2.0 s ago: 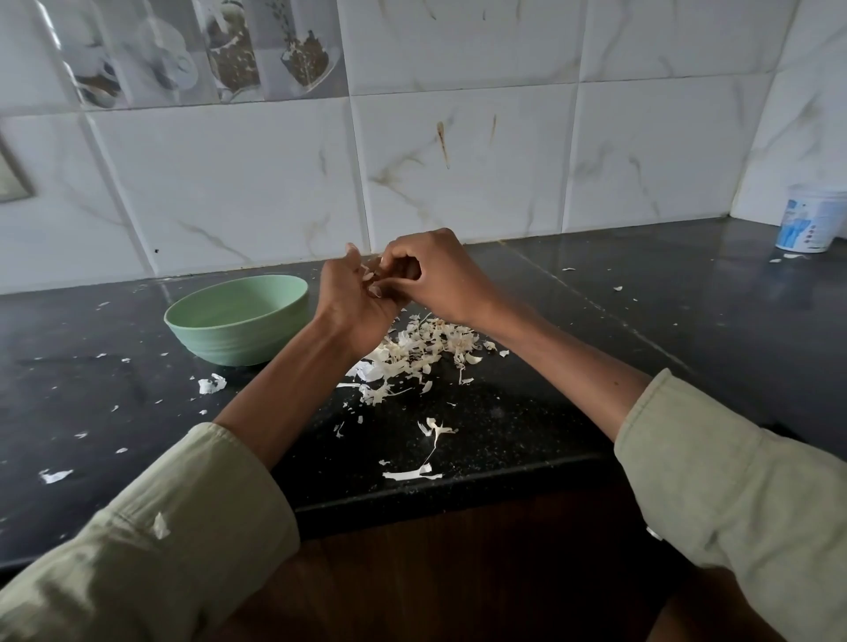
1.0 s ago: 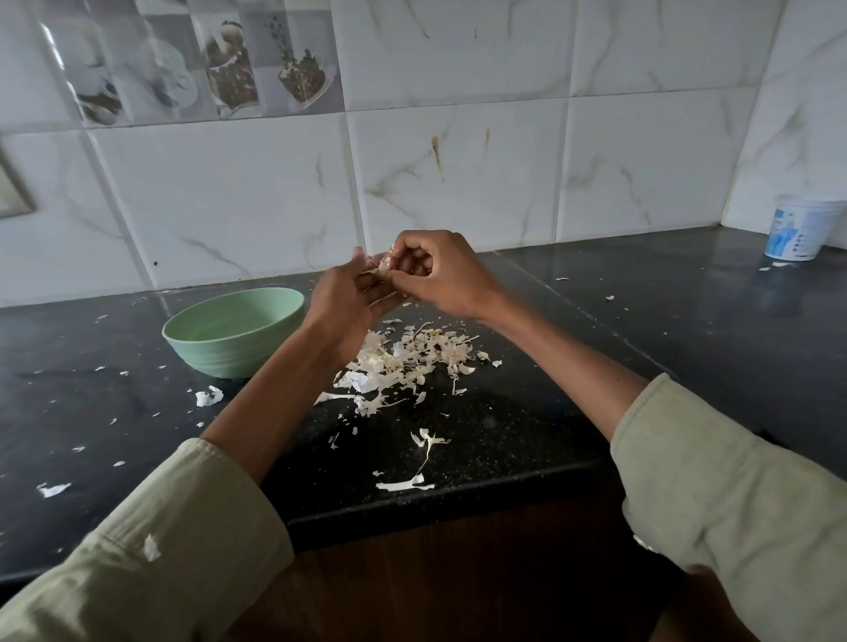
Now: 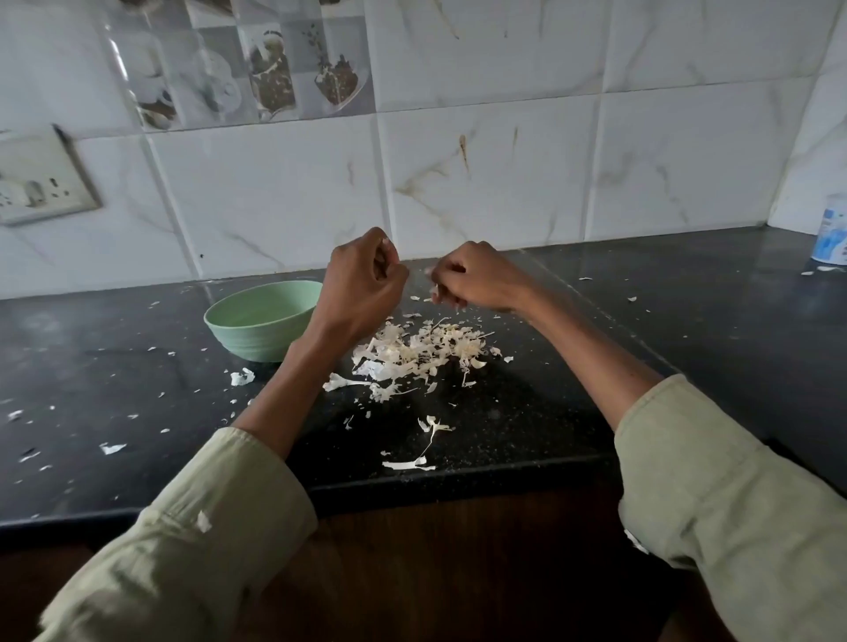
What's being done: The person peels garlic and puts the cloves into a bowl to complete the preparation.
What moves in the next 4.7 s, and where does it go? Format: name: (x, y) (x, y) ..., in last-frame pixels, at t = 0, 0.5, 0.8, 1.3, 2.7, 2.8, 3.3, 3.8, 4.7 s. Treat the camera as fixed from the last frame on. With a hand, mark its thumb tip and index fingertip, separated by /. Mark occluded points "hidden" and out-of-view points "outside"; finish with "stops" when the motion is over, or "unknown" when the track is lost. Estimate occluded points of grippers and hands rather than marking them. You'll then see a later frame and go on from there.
pile of papery garlic skins: (420, 352) (420, 352) (420, 352) (420, 354) (427, 353) (427, 353) (418, 356) (409, 350) (382, 354)
left hand: (393, 262)/(393, 270) (308, 247)/(314, 264) (358, 264)/(372, 274) (420, 314)/(412, 323) (445, 320)/(428, 312) (444, 313)/(429, 308) (412, 299)/(409, 308) (394, 300)/(402, 311) (390, 289)/(402, 305)
right hand: (428, 276)/(435, 297) (425, 317)/(435, 313) (436, 332)/(422, 317) (443, 317)/(437, 316) (450, 297)/(443, 291) (450, 296)/(442, 289) (447, 346)/(436, 326) (441, 303)/(430, 304) (426, 345)/(424, 339)

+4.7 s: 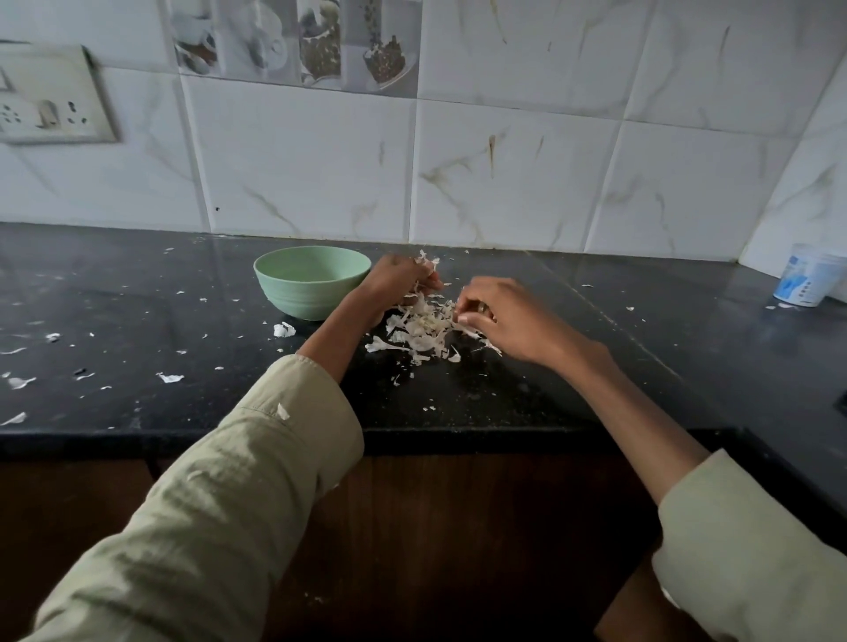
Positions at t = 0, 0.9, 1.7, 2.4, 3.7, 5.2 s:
pile of papery garlic skins: (426, 324) (447, 323) (452, 322) (456, 325) (433, 320) (434, 326)
left hand: (426, 268)/(435, 284) (422, 267)/(428, 281) (426, 266)/(432, 280) (430, 269)/(435, 287) (413, 273)/(427, 283) (299, 341)/(312, 358)
right hand: (460, 323)/(458, 317) (432, 297)/(429, 282) (461, 284)/(462, 287) (455, 317)/(453, 298) (481, 297)/(454, 296) (382, 294)/(378, 297)

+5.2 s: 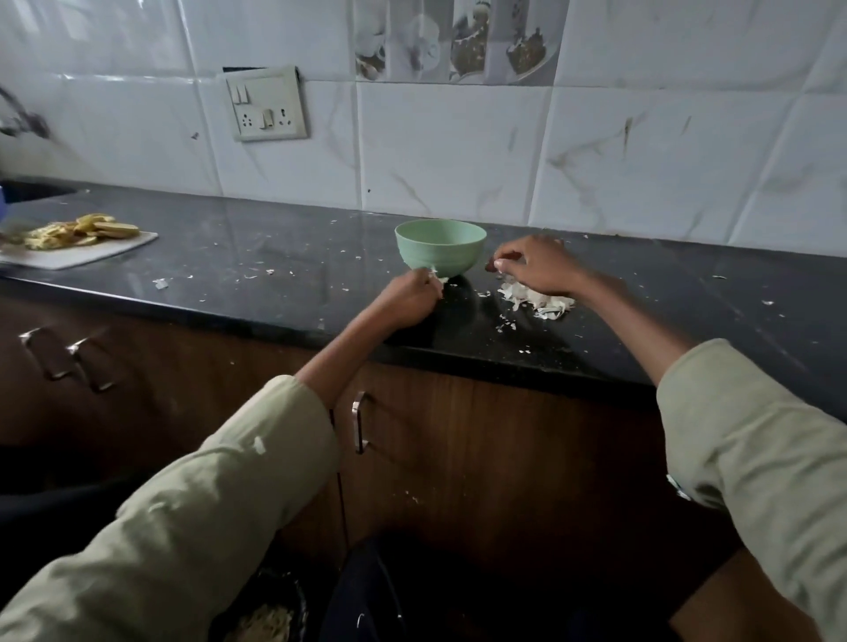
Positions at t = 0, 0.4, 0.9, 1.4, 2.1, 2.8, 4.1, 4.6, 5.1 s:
left hand: (427, 291)/(435, 305) (523, 274)/(530, 287) (560, 251)/(549, 255) (564, 265)/(553, 260) (556, 240)/(547, 260) (567, 249)/(558, 250) (563, 243)/(557, 252) (563, 233)/(563, 245) (563, 230)/(560, 241)
right hand: (496, 261)/(492, 265) (569, 254)/(573, 268) (573, 238)/(573, 261) (560, 255)/(567, 250) (601, 284)/(600, 280) (574, 247)/(575, 240) (572, 243)/(571, 238) (573, 240)/(569, 237) (574, 233)/(568, 235)

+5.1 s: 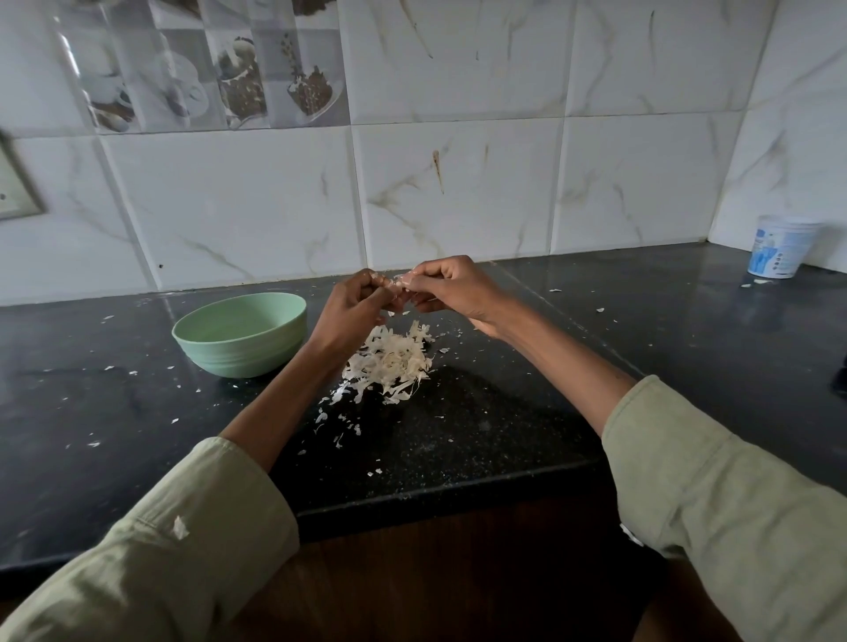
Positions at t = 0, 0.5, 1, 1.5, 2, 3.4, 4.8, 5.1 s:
left hand: (392, 285)/(393, 296) (389, 287)/(394, 302) (410, 300)/(394, 298) (393, 294)/(386, 318) (388, 291)/(395, 304) (388, 280)/(391, 289) (400, 312)/(397, 300) (396, 302)/(402, 295)
right hand: (406, 284)/(401, 287) (412, 282)/(405, 284) (404, 285)/(409, 289) (399, 289)/(402, 290) (397, 299)/(397, 289) (407, 289)/(403, 277) (414, 274)/(416, 288) (405, 289)/(411, 309)

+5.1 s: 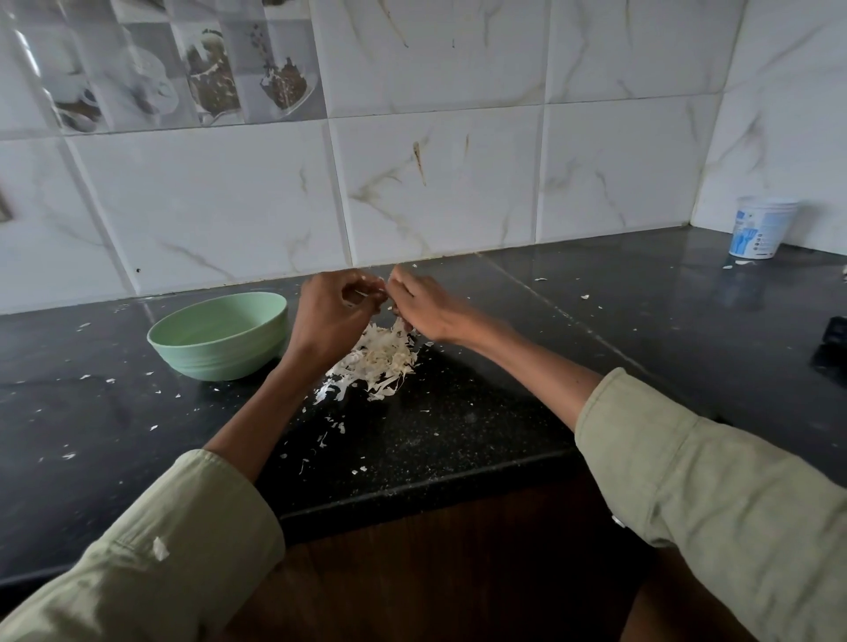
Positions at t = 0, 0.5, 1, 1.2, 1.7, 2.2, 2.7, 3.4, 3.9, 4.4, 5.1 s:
small garlic clove: (384, 291) (367, 284) (364, 285) (364, 285) (366, 287) (362, 297) (371, 293) (370, 297) (374, 287) (378, 290) (385, 288)
left hand: (378, 297)/(384, 289) (355, 292)/(367, 286) (347, 295)/(363, 284) (349, 296)/(367, 284) (378, 282)/(380, 288) (378, 280)/(357, 322) (381, 304)/(378, 292) (379, 311)/(386, 302) (382, 287)/(380, 275) (384, 297)/(393, 289) (392, 292)/(389, 286)
right hand: (388, 284)/(394, 303) (377, 278)/(388, 296) (378, 267)/(397, 308) (372, 279)/(397, 311) (410, 258)/(395, 291) (400, 264)/(391, 274) (379, 281)/(393, 309) (405, 262)/(390, 278) (408, 271)/(386, 285) (423, 239)/(378, 282) (403, 227)/(367, 284)

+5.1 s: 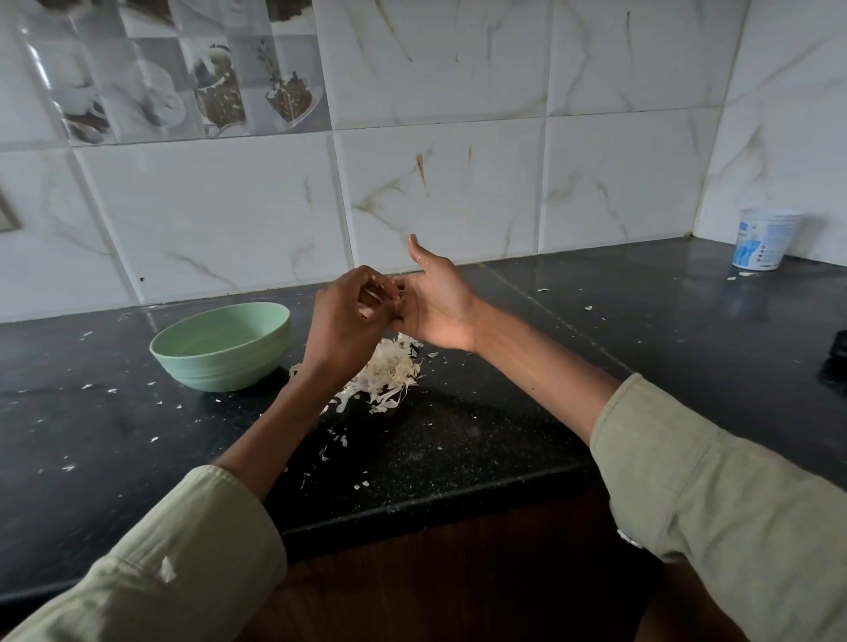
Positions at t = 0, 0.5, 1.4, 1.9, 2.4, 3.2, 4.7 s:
left hand: (395, 303)/(392, 297) (377, 290)/(367, 287) (377, 291)/(375, 296) (373, 296)/(369, 290) (371, 298)/(363, 288) (385, 298)/(375, 293) (296, 283)/(323, 282)
right hand: (407, 239)/(370, 295) (388, 288)/(386, 280) (386, 292)/(389, 292) (395, 287)/(398, 289) (385, 309)/(399, 294) (390, 302)/(394, 300) (387, 334)/(391, 318)

